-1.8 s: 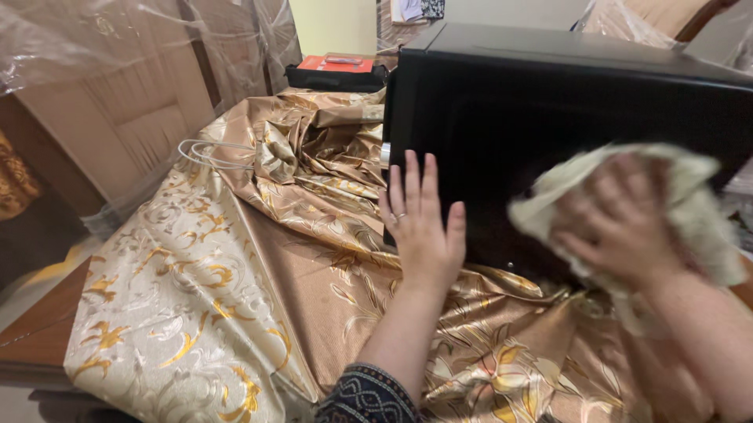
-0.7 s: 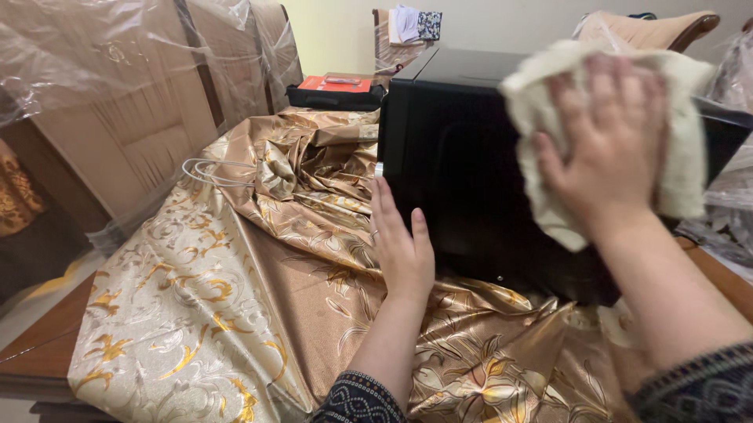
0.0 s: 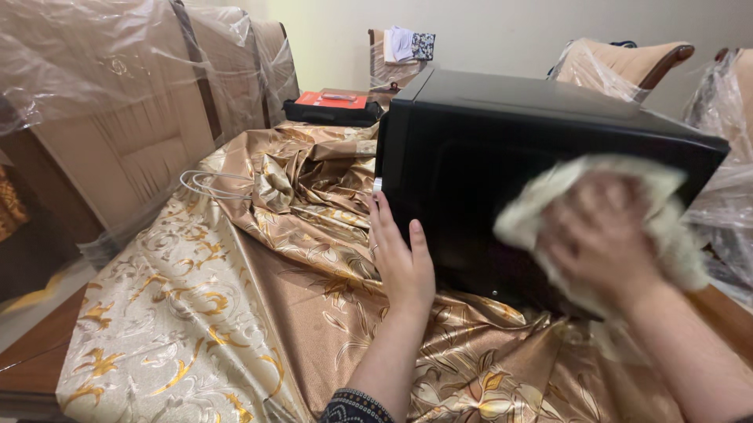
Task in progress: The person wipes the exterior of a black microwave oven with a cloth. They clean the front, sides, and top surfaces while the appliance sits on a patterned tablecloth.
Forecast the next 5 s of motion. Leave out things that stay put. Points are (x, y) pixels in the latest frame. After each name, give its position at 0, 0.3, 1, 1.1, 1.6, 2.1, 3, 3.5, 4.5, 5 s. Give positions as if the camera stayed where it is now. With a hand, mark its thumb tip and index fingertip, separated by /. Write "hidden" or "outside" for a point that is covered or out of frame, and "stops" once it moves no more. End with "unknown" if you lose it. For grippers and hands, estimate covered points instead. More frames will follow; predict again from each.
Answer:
pale green cleaning cloth: (602, 229) (555, 143) (551, 152) (601, 150) (660, 169) (482, 177) (602, 297) (508, 269) (640, 270) (610, 288)
left hand: (416, 220)/(376, 191) (420, 219)/(377, 191) (409, 221)/(377, 193) (406, 221)/(378, 194) (413, 227)/(375, 198) (404, 219)/(378, 198) (394, 221)/(376, 196) (382, 218)/(379, 199) stops
right hand: (550, 253)/(546, 225) (508, 107)/(519, 112) (485, 145)/(500, 99) (535, 134)/(559, 114) (671, 168)/(687, 147) (420, 188)/(432, 145) (580, 328)/(555, 318) (480, 297)/(461, 289) (651, 260)/(671, 252) (684, 288)/(669, 278)

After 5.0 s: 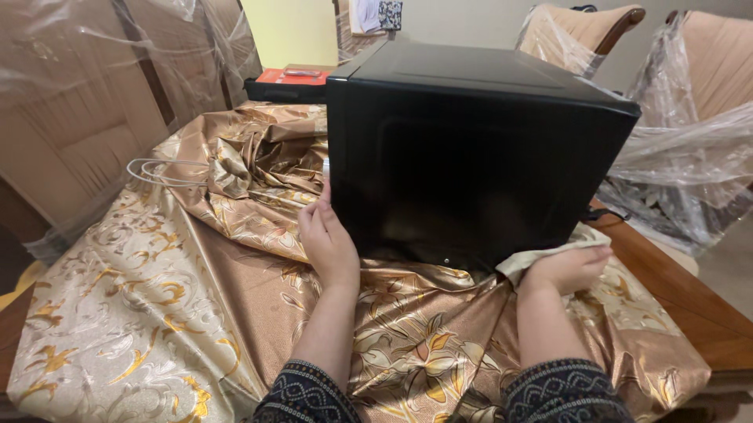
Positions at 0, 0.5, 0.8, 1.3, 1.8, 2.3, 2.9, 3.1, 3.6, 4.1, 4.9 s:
pale green cleaning cloth: (553, 253) (563, 254) (565, 248) (569, 236) (574, 227) (577, 250) (582, 261) (615, 185) (557, 211) (549, 115) (515, 138)
left hand: (324, 203)/(328, 183) (326, 206)/(329, 186) (323, 205)/(329, 188) (322, 200)/(327, 180) (318, 200)/(328, 182) (316, 199)/(325, 182) (328, 202)/(328, 183) (356, 203)/(317, 177) (362, 206)/(321, 178) (373, 211)/(322, 182) (373, 214)/(322, 185)
right hand: (613, 249)/(604, 240) (613, 245)/(605, 240) (591, 228)/(588, 224) (580, 215)/(590, 215) (589, 227)/(598, 215) (612, 238)/(624, 239) (624, 249)/(635, 243) (586, 182)/(617, 155) (505, 218)/(525, 182) (466, 107)/(492, 54) (443, 163)/(442, 115)

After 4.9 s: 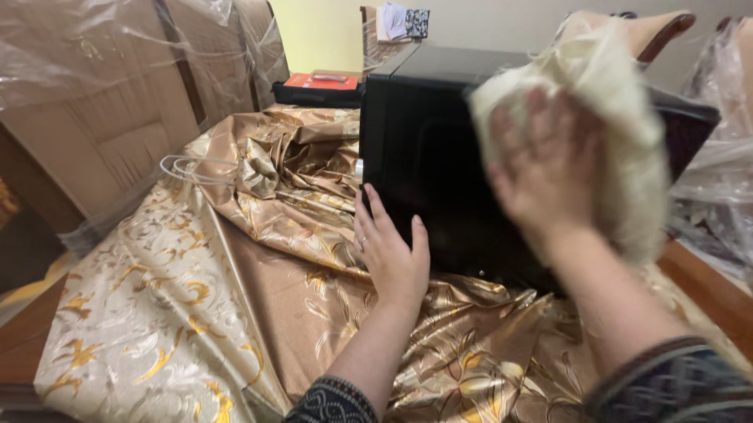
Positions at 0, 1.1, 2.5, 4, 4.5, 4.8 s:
pale green cleaning cloth: (582, 141) (479, 230) (652, 135) (606, 124) (624, 134) (481, 116)
left hand: (418, 219)/(366, 187) (402, 213)/(372, 184) (410, 211)/(374, 182) (398, 216)/(374, 187) (404, 210)/(366, 184) (407, 210)/(368, 184)
right hand: (495, 167)/(498, 116) (459, 262)/(427, 226) (660, 98)/(654, 111) (584, 75)/(590, 101) (636, 83)/(631, 99) (429, 57)/(439, 78)

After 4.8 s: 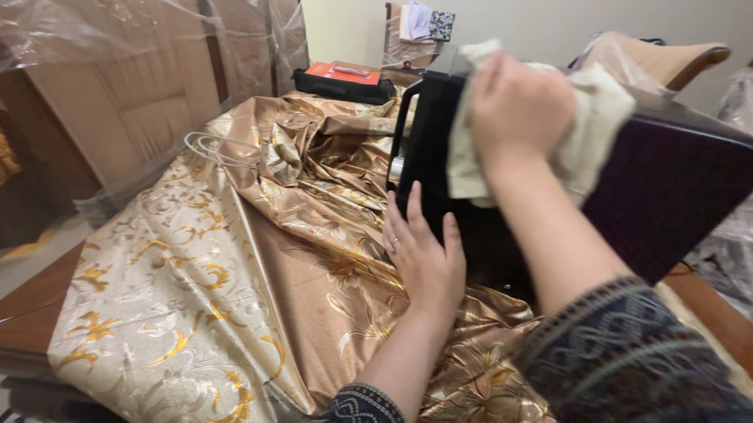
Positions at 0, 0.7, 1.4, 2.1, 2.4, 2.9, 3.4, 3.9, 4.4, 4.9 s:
pale green cleaning cloth: (541, 127) (716, 171) (635, 179) (474, 212) (524, 209) (610, 229) (540, 238) (498, 176) (462, 253) (608, 116)
left hand: (450, 216)/(412, 185) (445, 223)/(413, 187) (468, 220)/(422, 182) (433, 216)/(386, 186) (447, 223)/(407, 184) (527, 261)/(503, 205) (516, 250)/(499, 195) (547, 186)/(505, 130) (476, 267)/(522, 248) (637, 117)/(641, 78)
right hand: (497, 60)/(499, 83) (677, 124)/(682, 135) (570, 169)/(598, 109) (445, 202)/(413, 185) (477, 215)/(495, 171) (502, 227)/(530, 189) (622, 229)/(606, 197) (623, 223)/(677, 192) (639, 243)/(671, 200) (623, 241)/(664, 199)

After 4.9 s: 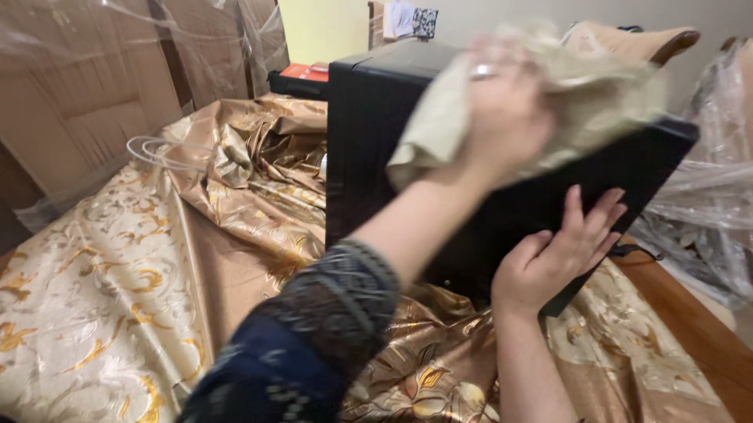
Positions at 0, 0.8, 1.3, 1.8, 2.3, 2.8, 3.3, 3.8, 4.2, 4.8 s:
pale green cleaning cloth: (518, 106) (338, 98) (532, 169) (406, 134) (388, 226) (476, 235) (427, 215) (369, 203) (483, 212) (497, 217)
left hand: (545, 106)/(544, 65) (379, 80)/(372, 53) (569, 191)/(576, 137) (445, 130)/(421, 85) (418, 211)/(366, 198) (499, 240)/(503, 195) (469, 214)/(442, 172) (399, 187)/(346, 161) (491, 218)/(467, 169) (521, 232)/(522, 175)
right hand: (542, 235)/(575, 189) (534, 238)/(568, 191) (534, 241)/(585, 209) (531, 247)/(568, 199) (532, 248)/(566, 198) (518, 222)/(558, 202) (551, 232)/(570, 205) (560, 245)/(589, 217) (571, 250)/(596, 218) (576, 251)/(590, 220)

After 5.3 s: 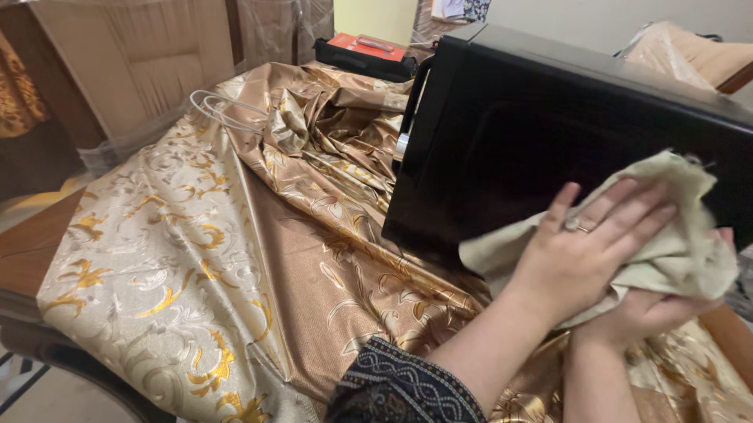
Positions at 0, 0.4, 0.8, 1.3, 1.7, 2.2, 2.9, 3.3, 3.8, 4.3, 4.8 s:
pale green cleaning cloth: (618, 241) (469, 178) (551, 194) (583, 251) (545, 205) (639, 275) (585, 175) (629, 221) (573, 91) (482, 84) (748, 168)
left hand: (627, 246)/(651, 213) (509, 163)/(471, 122) (561, 202)/(527, 142) (605, 250)/(633, 209) (564, 214)/(544, 165) (497, 183)/(506, 149) (429, 166)/(399, 140) (453, 178)/(407, 148) (471, 185)/(411, 155) (469, 188)/(416, 163) (462, 190)/(419, 157)
right hand: (706, 280)/(718, 235) (686, 261)/(709, 233) (696, 265)/(713, 240) (674, 277)/(704, 248) (555, 249)/(549, 221) (542, 238)/(574, 212) (472, 180)/(506, 149) (597, 221)/(647, 191) (513, 92)/(548, 69) (463, 81)/(473, 75) outside

